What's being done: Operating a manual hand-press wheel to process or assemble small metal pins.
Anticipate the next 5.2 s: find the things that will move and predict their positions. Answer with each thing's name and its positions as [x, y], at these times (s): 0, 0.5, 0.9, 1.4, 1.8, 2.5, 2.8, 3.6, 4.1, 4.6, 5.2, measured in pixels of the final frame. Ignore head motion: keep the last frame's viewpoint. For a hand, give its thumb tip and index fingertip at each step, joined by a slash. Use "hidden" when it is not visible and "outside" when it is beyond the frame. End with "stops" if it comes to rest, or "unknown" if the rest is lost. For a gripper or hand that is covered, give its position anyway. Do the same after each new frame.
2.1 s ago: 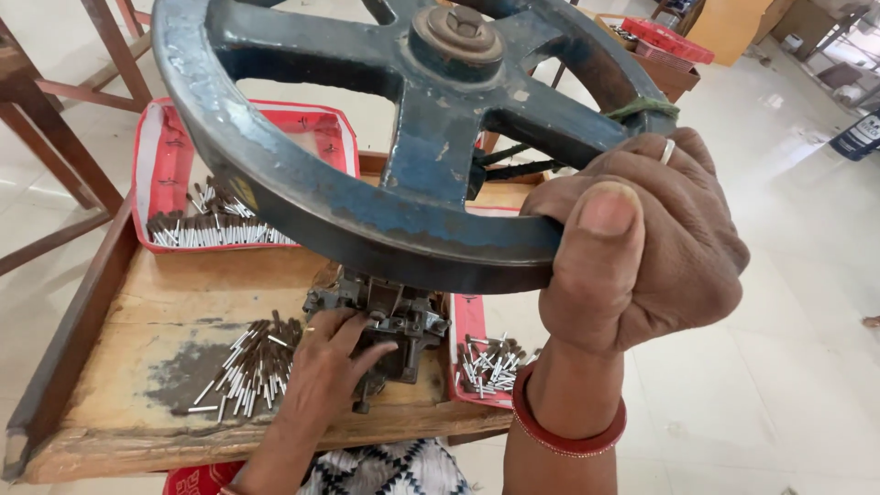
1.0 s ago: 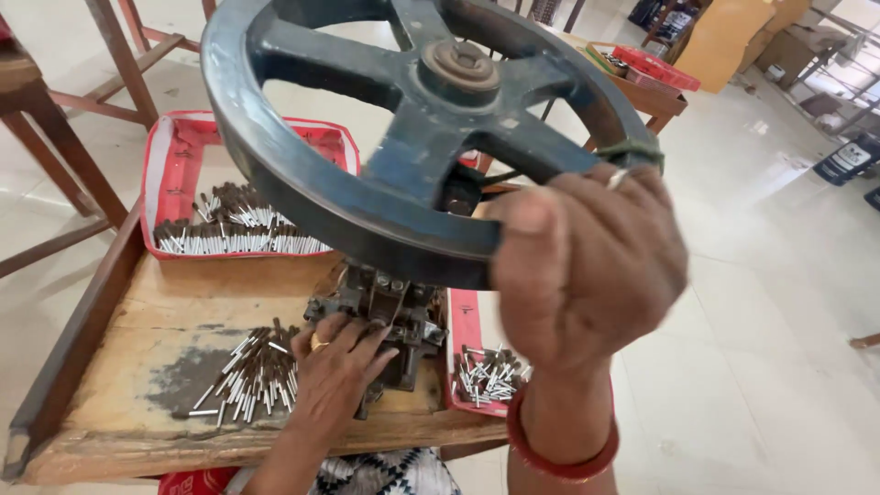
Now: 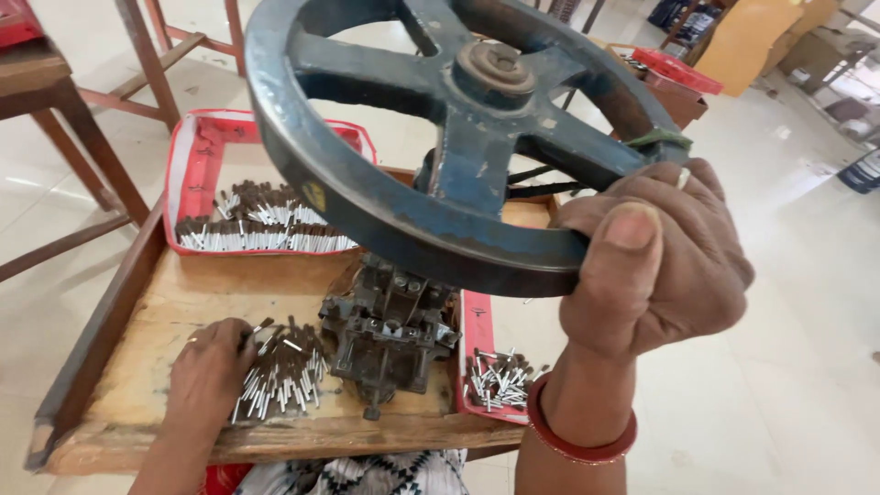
blue spoked metal press wheel: [490, 85] [513, 85] [510, 90] [517, 96] [499, 96] [494, 91] [497, 91] [498, 103] [482, 100] [485, 100] [498, 93]
small metal pin with dark tip: hidden hidden hidden hidden hidden hidden hidden [395, 333] [429, 347] hidden hidden
left hand: [255, 347]/[246, 338] [397, 334]/[388, 328] [400, 384]/[394, 329] [383, 362]/[395, 336] [390, 356]/[404, 340] [263, 330]/[256, 321] [390, 341]/[385, 335] [400, 369]/[396, 333] [406, 366]/[423, 348] [224, 360]/[223, 361] [395, 340]/[387, 334]
right hand: [643, 207]/[572, 224] [642, 189]/[575, 218] [639, 200]/[573, 214] [329, 112]/[375, 213] [651, 207]/[577, 239] [654, 213]/[585, 225] [655, 212]/[582, 228] [476, 176]/[483, 257] [659, 202]/[586, 240] [643, 217]/[574, 239] [647, 211]/[573, 230]

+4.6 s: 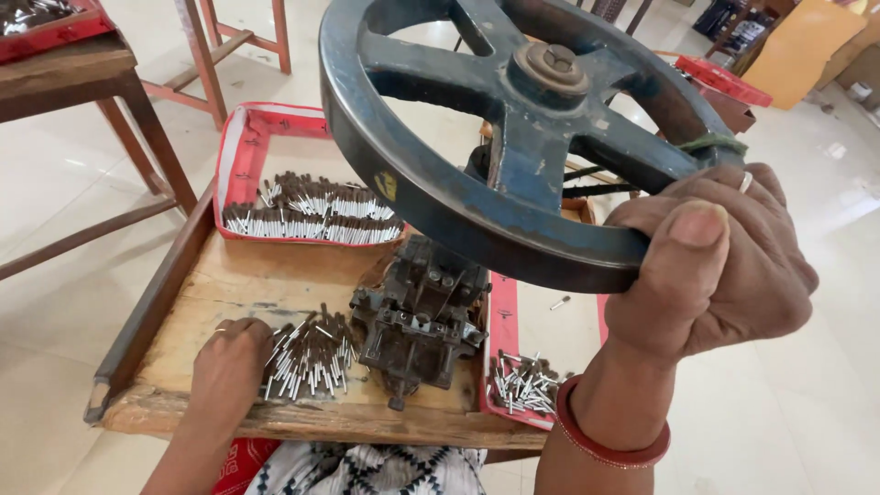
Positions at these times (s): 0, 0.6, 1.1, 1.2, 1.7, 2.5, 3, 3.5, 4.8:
blue spoked metal press wheel: [545, 88] [560, 81] [563, 81] [563, 85] [528, 94] [526, 93] [557, 82] [562, 80] [533, 86]
left hand: [261, 339]/[259, 341] [423, 329]/[416, 323] [431, 368]/[420, 320] [427, 373]/[420, 324] [418, 349]/[419, 313] [239, 379]/[233, 381] [419, 334]/[413, 326] [429, 369]/[415, 321] [380, 339]/[358, 356]
right hand: [704, 202]/[622, 228] [709, 196]/[623, 219] [701, 196]/[622, 214] [710, 196]/[622, 216] [412, 165]/[454, 224] [674, 202]/[606, 229] [702, 194]/[620, 217] [688, 192]/[620, 210] [694, 212]/[616, 225]

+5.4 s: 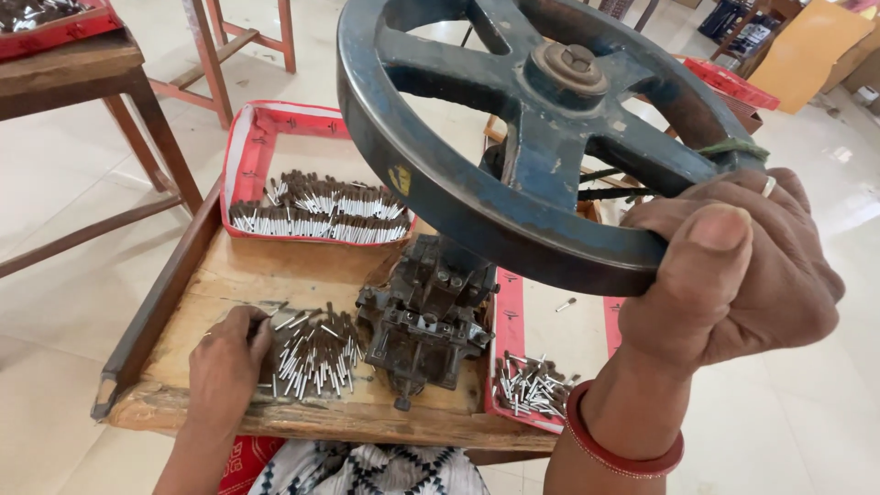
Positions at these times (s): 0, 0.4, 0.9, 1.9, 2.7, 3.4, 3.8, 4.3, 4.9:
blue spoked metal press wheel: [561, 85] [564, 92] [566, 89] [590, 89] [568, 97] [558, 93] [573, 82] [576, 85] [560, 92]
small metal pin with dark tip: [270, 315] [341, 318] [286, 320] [434, 320] hidden hidden hidden hidden hidden
small metal pin with dark tip: hidden hidden hidden hidden hidden hidden [297, 308] [355, 314] [429, 322]
left hand: [269, 328]/[260, 320] [332, 333]/[328, 322] [274, 333]/[273, 321] [441, 370]/[429, 317] [430, 351]/[429, 326] [436, 365]/[427, 364] [285, 323]/[277, 315] [437, 338]/[424, 321] [429, 361]/[425, 325]
right hand: [731, 201]/[642, 229] [730, 207]/[639, 230] [730, 204]/[640, 229] [725, 201]/[638, 218] [427, 119]/[476, 207] [699, 232]/[626, 230] [723, 221]/[642, 214] [712, 222]/[624, 224] [582, 191]/[560, 258]

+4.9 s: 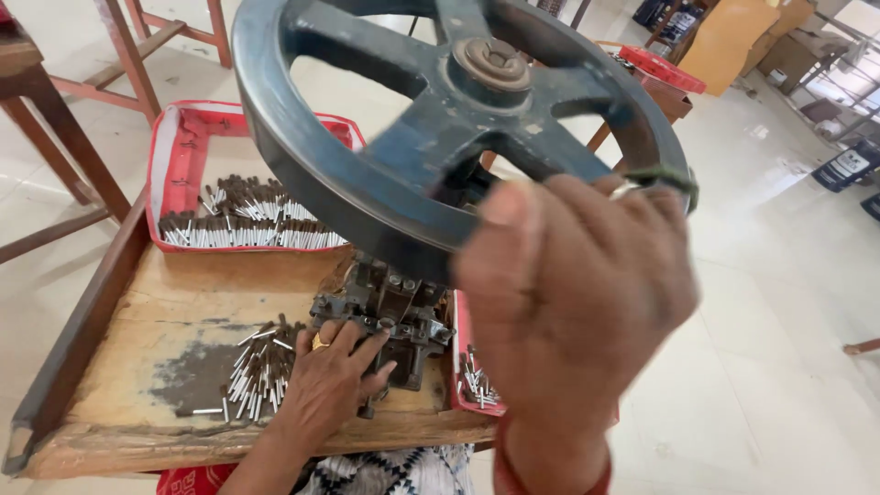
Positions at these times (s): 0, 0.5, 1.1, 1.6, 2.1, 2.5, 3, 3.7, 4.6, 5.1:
blue spoked metal press wheel: [484, 83] [474, 87] [487, 93] [501, 82] [499, 88] [490, 81] [479, 85] [480, 84] [511, 83] [471, 83]
left hand: [390, 367]/[383, 330] [385, 354]/[395, 333] [229, 352]/[223, 347] [384, 343]/[378, 335] [391, 380]/[381, 329] [387, 375]/[381, 330] [386, 351]/[400, 332] [246, 336]/[235, 332] [394, 377]/[379, 330] [378, 358]/[380, 315]
right hand: [514, 190]/[500, 261] [641, 199]/[569, 244] [662, 225]/[582, 234] [674, 207]/[576, 235] [640, 208]/[568, 222] [571, 193]/[536, 244] [647, 199]/[580, 261] [659, 217]/[572, 233] [638, 204]/[573, 214] [277, 121]/[354, 231]

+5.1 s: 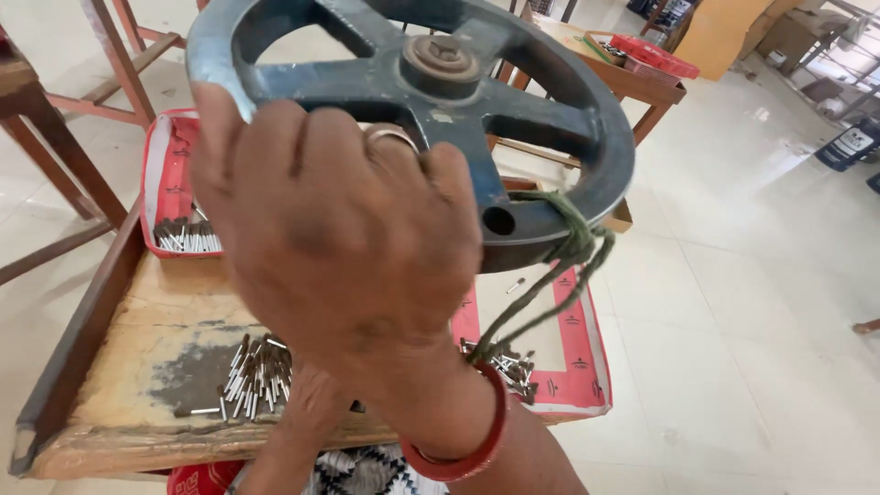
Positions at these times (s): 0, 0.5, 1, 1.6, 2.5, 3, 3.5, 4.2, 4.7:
blue spoked metal press wheel: [439, 76] [443, 76] [448, 78] [453, 69] [468, 77] [457, 86] [445, 80] [464, 76] [467, 79]
small metal pin with dark tip: hidden hidden hidden [299, 337] [381, 323] hidden hidden hidden hidden
left hand: [376, 349]/[376, 308] [442, 368]/[447, 338] [211, 363]/[208, 363] [283, 356]/[280, 338] [388, 374]/[379, 326] [385, 352]/[378, 327] [340, 349]/[326, 348] [374, 338]/[369, 326] [389, 374]/[378, 326]
right hand: [263, 114]/[337, 215] [594, 182]/[531, 206] [592, 200]/[539, 210] [591, 184]/[528, 202] [581, 177]/[528, 210] [523, 193]/[499, 220] [597, 205]/[540, 214] [586, 184]/[531, 202] [583, 186]/[530, 203]

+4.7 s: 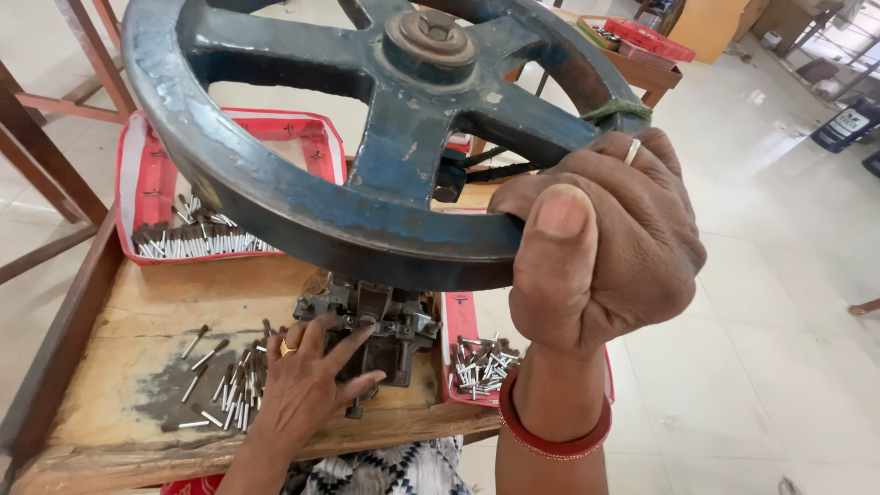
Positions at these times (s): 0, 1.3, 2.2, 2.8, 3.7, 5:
blue spoked metal press wheel: [426, 59] [405, 62] [432, 60] [416, 58] [389, 63] [416, 72]
left hand: [378, 378]/[365, 328] [186, 360]/[182, 353] [376, 350]/[353, 323] [373, 373]/[368, 336] [378, 356]/[391, 341] [370, 341]/[355, 333]
right hand: [565, 182]/[509, 200] [577, 199]/[515, 206] [574, 181]/[508, 204] [570, 186]/[510, 203] [555, 192]/[499, 214] [558, 192]/[504, 208]

